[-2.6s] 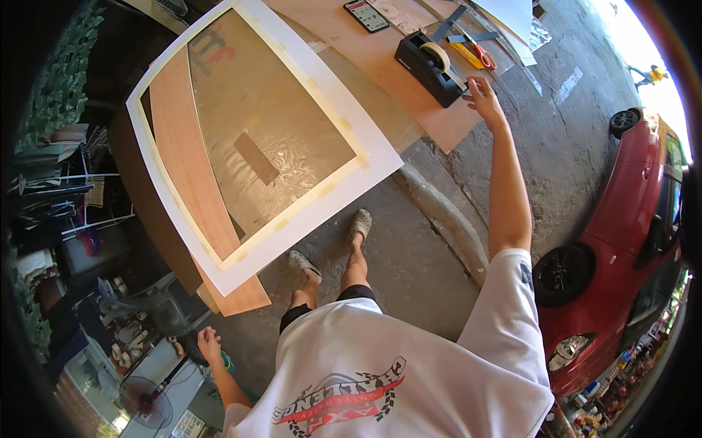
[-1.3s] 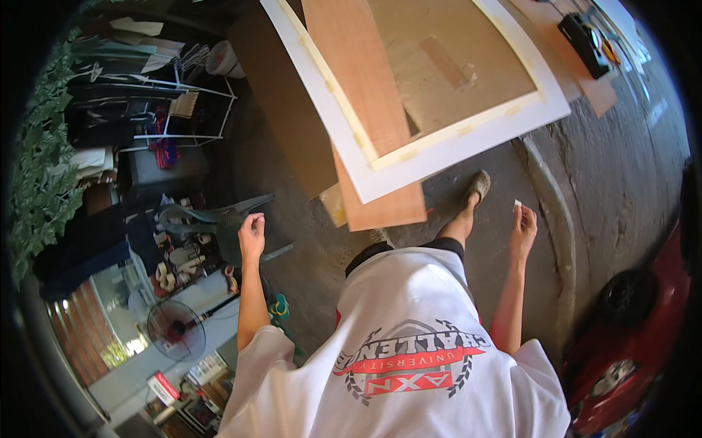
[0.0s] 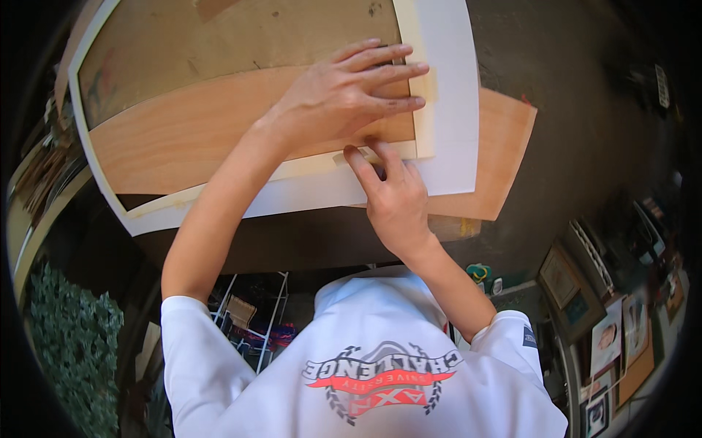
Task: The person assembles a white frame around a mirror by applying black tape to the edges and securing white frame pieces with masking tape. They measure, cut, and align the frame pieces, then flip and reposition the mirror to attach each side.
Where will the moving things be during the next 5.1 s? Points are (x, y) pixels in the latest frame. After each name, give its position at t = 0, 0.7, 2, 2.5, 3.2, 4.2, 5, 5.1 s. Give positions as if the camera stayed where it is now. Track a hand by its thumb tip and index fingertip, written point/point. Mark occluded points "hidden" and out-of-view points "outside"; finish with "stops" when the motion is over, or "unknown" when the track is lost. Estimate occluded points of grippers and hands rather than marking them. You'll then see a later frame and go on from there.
piece of masking tape: (369, 157) (406, 176) (424, 161) (418, 158) (420, 154) stops
left hand: (377, 112)/(419, 105) (383, 146)/(419, 134) (387, 155)/(433, 136) (392, 154)/(435, 137) (392, 153)/(434, 136) (398, 157)/(439, 137) stops
right hand: (373, 178)/(355, 150) (412, 183)/(416, 162) (431, 157)/(429, 162) (426, 145)/(424, 159) (420, 146)/(434, 183) (427, 158)/(405, 188) (422, 159)/(400, 194) (428, 161)/(412, 201)

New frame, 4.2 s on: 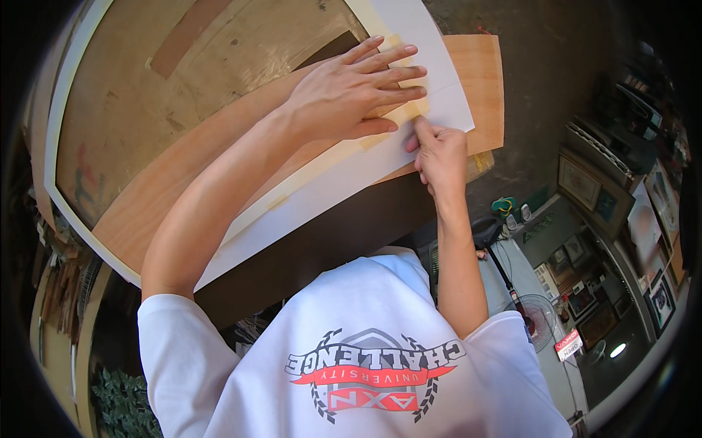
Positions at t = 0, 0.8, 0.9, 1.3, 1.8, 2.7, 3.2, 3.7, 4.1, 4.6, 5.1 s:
white mat board frame: (214, 93) (214, 93) (214, 93) (214, 93) (214, 93) (171, 94) (189, 91) (183, 99) (179, 112) (180, 108) (110, 158)
left hand: (394, 125)/(423, 93) (392, 122)/(426, 92) (394, 123)/(425, 92) (393, 121)/(422, 90) (390, 113)/(417, 87) (467, 111)/(433, 105) (460, 110)/(441, 121) (455, 113)/(446, 124) (452, 110)/(444, 122) (411, 136)/(409, 142) (422, 349)/(423, 331)
right hand: (419, 116)/(412, 151) (415, 119)/(409, 158) (421, 119)/(422, 160) (421, 113)/(426, 152) (406, 101)/(419, 131) outside unknown

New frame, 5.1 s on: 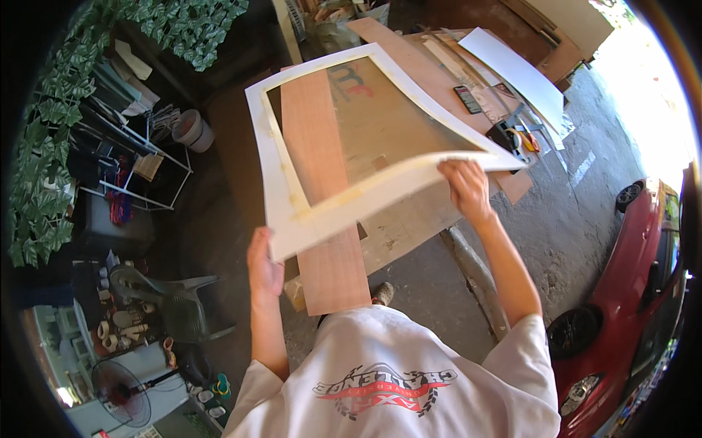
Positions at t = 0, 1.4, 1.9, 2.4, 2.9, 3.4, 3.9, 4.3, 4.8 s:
white mat board frame: (356, 123) hidden hidden (496, 142) (361, 154) (338, 166) (336, 173) (341, 176) (341, 176)
left hand: (264, 231)/(273, 232) (378, 190)/(383, 185) (392, 200)/(393, 196) (238, 126)/(244, 117) (184, 85)/(185, 81) (239, 56)/(239, 50) (244, 148)/(246, 142) (263, 232)/(265, 223) (262, 251)/(262, 241)

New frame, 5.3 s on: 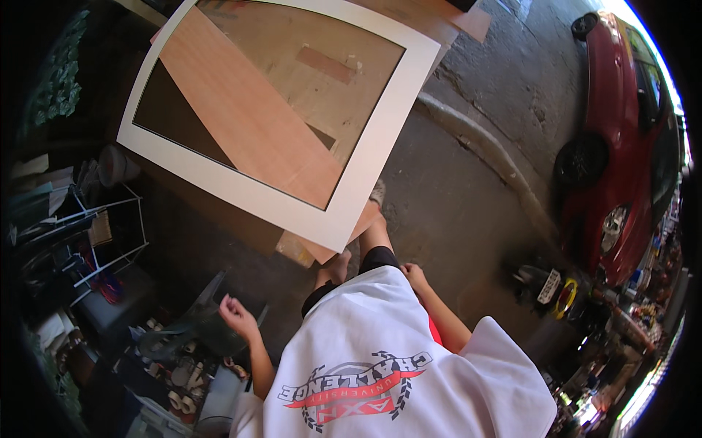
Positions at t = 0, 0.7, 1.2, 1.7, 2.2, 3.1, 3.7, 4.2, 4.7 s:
white mat board frame: (263, 93) (263, 93) (263, 93) (263, 93) (263, 93) (269, 90) (278, 119) (292, 166) (308, 186)
left hand: (232, 299)/(226, 295) (553, 19)/(557, 66) outside/(599, 38) (565, 63)/(567, 96) (576, 196)/(581, 192) (374, 144)/(374, 168) (378, 221)/(369, 249) (356, 322)/(343, 334) (365, 347)/(356, 359)
right hand: (400, 266)/(401, 270) (462, 177)/(462, 182) (462, 158)/(461, 164) (473, 123)/(472, 129) (466, 114)/(465, 118) (371, 30)/(378, 30) (364, 46)/(369, 44) (412, 61)/(410, 67) (256, 10)/(250, 5)

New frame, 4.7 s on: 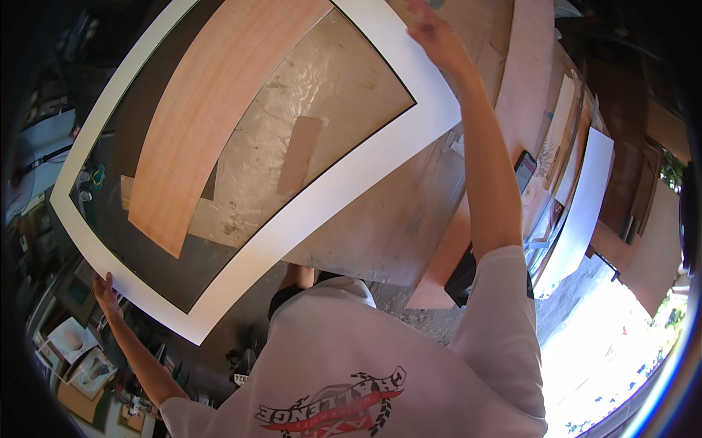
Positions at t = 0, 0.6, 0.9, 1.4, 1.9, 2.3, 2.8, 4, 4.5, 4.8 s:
white mat board frame: (230, 137) (217, 121) (211, 96) (269, 69) (311, 77) (334, 78) (327, 82) (284, 85) stops
left hand: (107, 273)/(99, 268) (79, 281)/(73, 275) (50, 261)/(44, 251) (63, 76)/(65, 58) (147, 113)/(149, 103) (218, 189)/(219, 178) (266, 226)/(264, 215) unknown
right hand: (408, 30)/(424, 19) (438, 51)/(446, 37) (499, 167)/(509, 157) (479, 222)/(486, 214) (410, 264)/(414, 256) (433, 209)/(434, 204) (452, 187)/(455, 182) (330, 301)/(330, 302) (340, 257)/(341, 255) (338, 270)/(341, 269)

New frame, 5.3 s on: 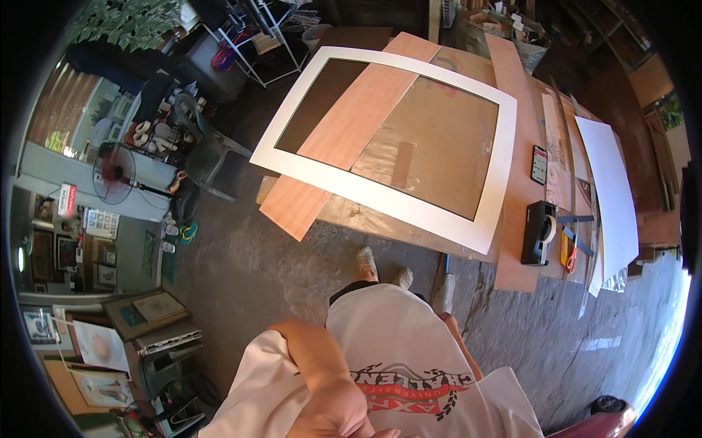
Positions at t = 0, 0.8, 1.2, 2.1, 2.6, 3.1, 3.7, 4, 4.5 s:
white mat board frame: (393, 131) (393, 131) (393, 131) (393, 128) (395, 140) (389, 142) (386, 133) (393, 129) (413, 137)
left hand: outside (348, 264)/(344, 257) (294, 266)/(294, 264) (244, 177)/(251, 175) (266, 133)/(262, 134) (267, 132)/(264, 133) (267, 113)/(267, 115) (265, 111)/(267, 110) (253, 157)/(256, 155)
right hand: (435, 318)/(435, 318) (406, 253)/(406, 253) (405, 272)/(406, 271) (476, 225)/(478, 228) (506, 187)/(519, 190) (519, 185)/(527, 192) (531, 161)/(535, 164) (536, 136)/(540, 138) (552, 78)/(556, 80)

